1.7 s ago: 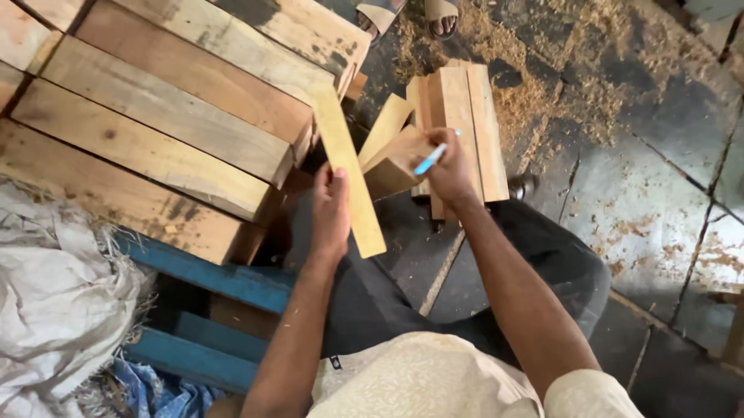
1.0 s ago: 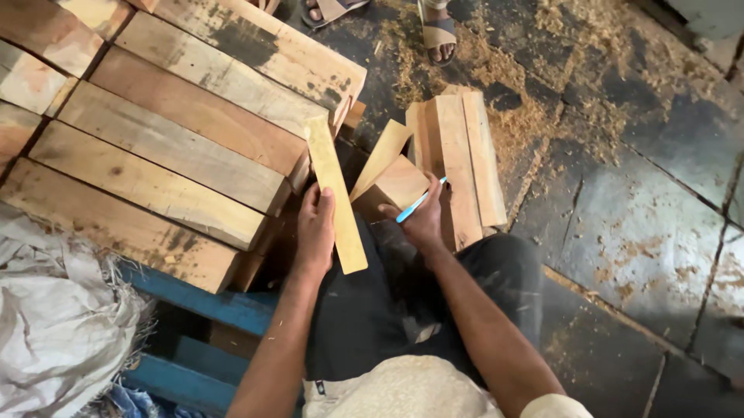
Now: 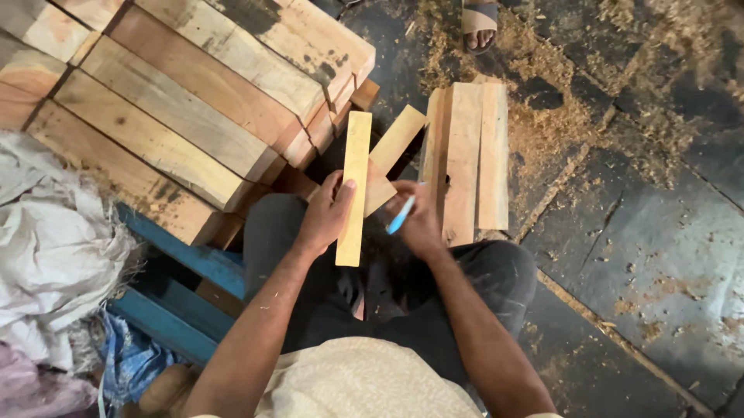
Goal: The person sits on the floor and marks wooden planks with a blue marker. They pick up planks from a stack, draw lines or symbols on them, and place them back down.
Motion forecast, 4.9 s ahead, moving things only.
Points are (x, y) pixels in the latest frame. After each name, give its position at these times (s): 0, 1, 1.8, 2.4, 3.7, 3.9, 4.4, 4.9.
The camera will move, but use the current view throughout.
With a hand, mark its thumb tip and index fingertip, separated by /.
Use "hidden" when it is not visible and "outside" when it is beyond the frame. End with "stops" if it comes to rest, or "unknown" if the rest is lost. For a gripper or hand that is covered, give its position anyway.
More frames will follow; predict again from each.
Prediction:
blue and white marker: (405, 210) (421, 174) (412, 170) (392, 261) (405, 200) (405, 205) (432, 184) (403, 172)
right hand: (392, 205)/(402, 179) (395, 167)/(395, 165) (387, 166)/(389, 160) (372, 267)/(373, 265) (379, 199)/(389, 186) (378, 200)/(388, 187) (408, 168)/(405, 155) (377, 168)/(378, 163)

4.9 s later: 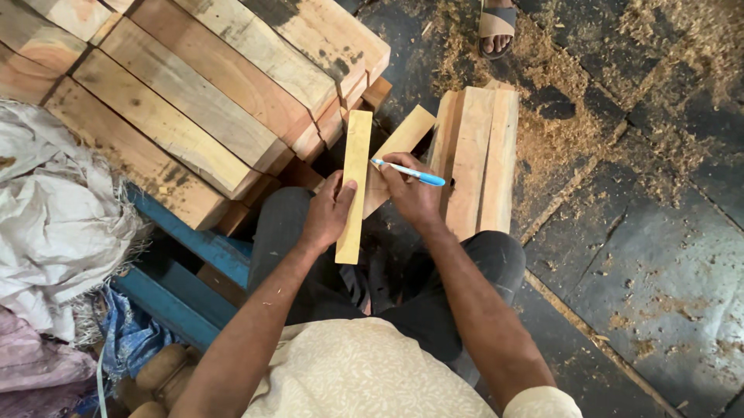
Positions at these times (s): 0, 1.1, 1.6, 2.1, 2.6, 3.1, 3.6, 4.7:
yellow wooden straightedge: (353, 187) (354, 182) (346, 182) (216, 203) (224, 205) (279, 180) (350, 179) (366, 182)
blue and white marker: (409, 172) (401, 168) (379, 270) (335, 198) (379, 165) (399, 177) (401, 197) (423, 179)
pale square wooden block: (373, 190) (373, 190) (373, 190) (375, 198) (417, 191) (373, 152) (387, 186) (382, 184)
left hand: (352, 183)/(352, 175) (352, 179)/(350, 173) (340, 176)/(345, 174) (202, 202)/(218, 193) (208, 202)/(223, 190) (267, 180)/(283, 171) (346, 175)/(354, 171) (366, 178)/(366, 165)
right hand: (384, 166)/(384, 161) (376, 163)/(376, 157) (365, 273)/(361, 268) (358, 214)/(341, 198) (379, 192)/(377, 168) (355, 181)/(398, 152) (365, 205)/(393, 186) (407, 170)/(406, 163)

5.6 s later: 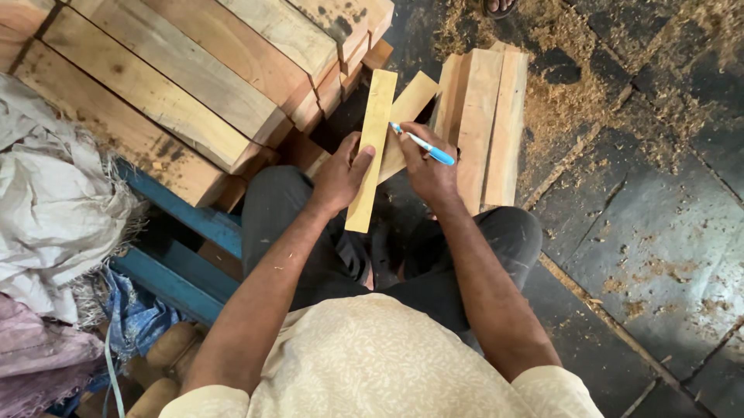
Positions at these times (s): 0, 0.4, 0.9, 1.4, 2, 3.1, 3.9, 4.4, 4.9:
yellow wooden straightedge: (371, 151) (369, 151) (298, 150) (369, 154) (370, 155) (370, 155) (334, 151) (320, 158) (356, 129)
blue and white marker: (423, 144) (411, 189) (411, 168) (443, 150) (426, 148) (415, 160) (400, 147) (400, 136) (421, 150)
pale square wooden block: (388, 159) (388, 159) (388, 159) (388, 159) (388, 159) (388, 159) (369, 160) (371, 155) (384, 133)
left hand: (371, 150)/(362, 134) (369, 150)/(362, 136) (291, 146)/(301, 144) (365, 150)/(366, 141) (369, 151)/(367, 139) (370, 152)/(368, 143) (328, 148)/(337, 141) (314, 153)/(324, 148) (352, 125)/(351, 119)
right hand: (405, 138)/(405, 128) (391, 184)/(390, 175) (395, 177)/(400, 144) (425, 140)/(420, 132) (408, 141)/(408, 131) (397, 156)/(396, 143) (393, 161)/(382, 133) (355, 158)/(399, 123) (387, 157)/(412, 142)

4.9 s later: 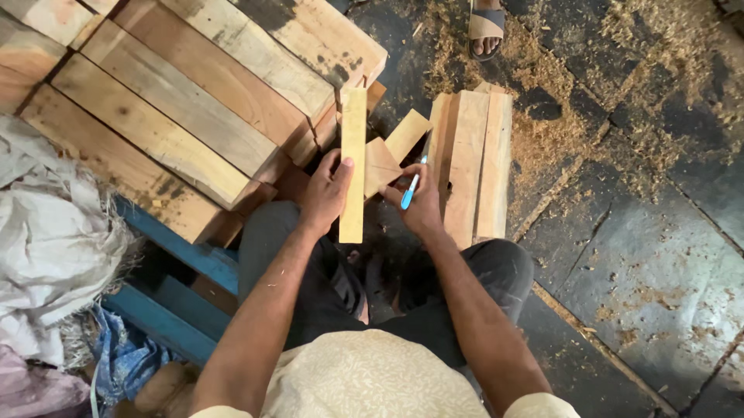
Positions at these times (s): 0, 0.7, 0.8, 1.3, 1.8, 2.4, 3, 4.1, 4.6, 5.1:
yellow wooden straightedge: (352, 165) (364, 173) (365, 174) (365, 174) (367, 170) (367, 167) (365, 169) (251, 180) (231, 239) (258, 198)
blue and white marker: (414, 183) (435, 163) (427, 163) (421, 165) (420, 159) (415, 161) (402, 218) (319, 211) (374, 158) (404, 171)
pale square wooden block: (379, 168) (383, 176) (383, 176) (383, 176) (383, 176) (383, 176) (383, 176) (383, 176) (416, 191) (375, 146)
left hand: (349, 162)/(347, 155) (365, 167)/(361, 157) (365, 168)/(361, 160) (367, 168)/(363, 159) (369, 165)/(364, 155) (370, 164)/(356, 151) (366, 166)/(361, 156) (238, 175)/(247, 164) (215, 235)/(229, 221) (244, 195)/(258, 181)
right hand: (382, 190)/(405, 176) (417, 154)/(413, 144) (410, 154)/(406, 146) (403, 159)/(401, 153) (400, 156)/(399, 148) (397, 154)/(397, 146) (383, 221)/(383, 216) (319, 223)/(318, 207) (373, 190)/(376, 171) (363, 188)/(411, 150)

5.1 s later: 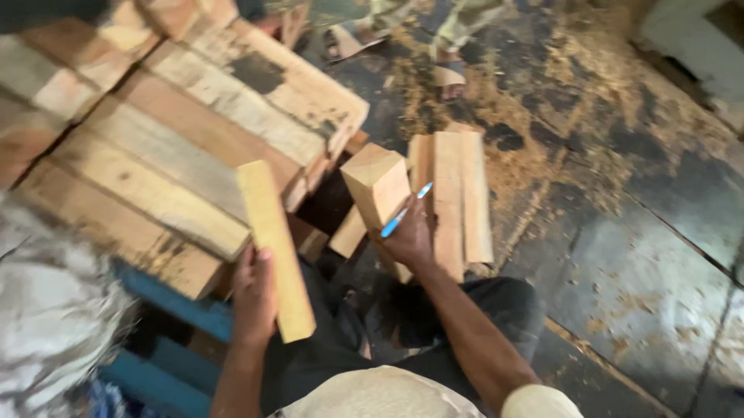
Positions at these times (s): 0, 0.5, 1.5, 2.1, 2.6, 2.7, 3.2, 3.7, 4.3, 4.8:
yellow wooden straightedge: (276, 251) (265, 278) (290, 262) (273, 270) (273, 261) (271, 261) (268, 251) (305, 252) (360, 218) (363, 222)
blue and white marker: (407, 210) (501, 173) (419, 181) (347, 126) (385, 138) (411, 152) (436, 132) (396, 223) (404, 232) (441, 208)
pale square wooden block: (379, 189) (482, 200) (481, 184) stops
dark-stained wooden block: (276, 81) (276, 81) (276, 81) (252, 82) (288, 96) (312, 114) (378, 163) (365, 228) (381, 217) (381, 222)
left hand: (263, 250)/(273, 235) (252, 277)/(259, 270) (283, 261)/(286, 250) (264, 266)/(264, 257) (267, 260)/(269, 251) (265, 259)/(266, 249) (265, 251)/(268, 243) (300, 250)/(301, 239) (358, 214)/(358, 208) (361, 218)/(357, 209)
right hand: (370, 230)/(411, 190) (468, 185)/(503, 173) (402, 178)/(403, 178) (323, 162)/(343, 107) (355, 167)/(379, 133) (380, 185)/(403, 138) (391, 164)/(423, 117) (358, 243)/(388, 203) (375, 244)/(396, 210) (431, 202)/(424, 190)

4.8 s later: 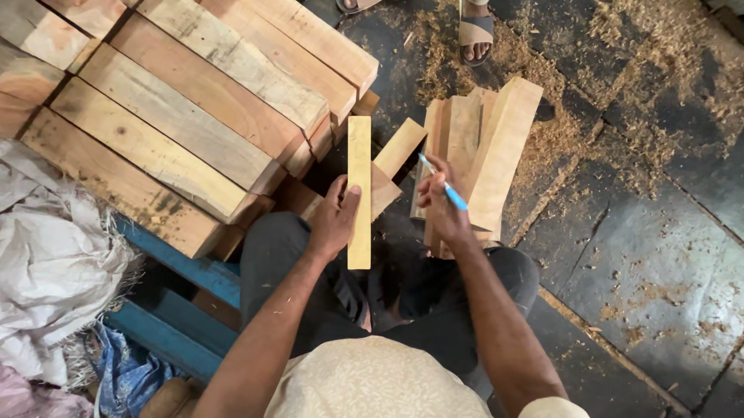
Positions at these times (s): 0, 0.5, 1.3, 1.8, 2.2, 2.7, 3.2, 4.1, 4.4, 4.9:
yellow wooden straightedge: (359, 193) (357, 192) (356, 187) (357, 190) (357, 189) (357, 192) (349, 193) (294, 210) (301, 194) (348, 187)
blue and white marker: (444, 183) (408, 173) (400, 174) (398, 185) (403, 209) (404, 234) (583, 315) (394, 167) (387, 186) (385, 175)
dark-stained wooden block: (381, 192) (381, 192) (381, 192) (381, 192) (381, 192) (381, 192) (381, 192) (381, 192) (362, 188) (370, 193)
left hand: (356, 189)/(355, 179) (356, 188)/(356, 177) (355, 185)/(354, 174) (357, 187)/(354, 179) (356, 186)/(355, 178) (356, 184)/(353, 177) (345, 186)/(349, 179) (285, 204)/(294, 197) (295, 190)/(300, 180) (345, 184)/(348, 174)
right hand: (433, 176)/(428, 162) (390, 170)/(388, 160) (382, 170)/(380, 161) (381, 183)/(380, 174) (381, 213)/(385, 211) (379, 234)/(382, 233) (571, 306)/(575, 288) (364, 192)/(390, 140) (360, 211)/(385, 163) (393, 212)/(372, 159)

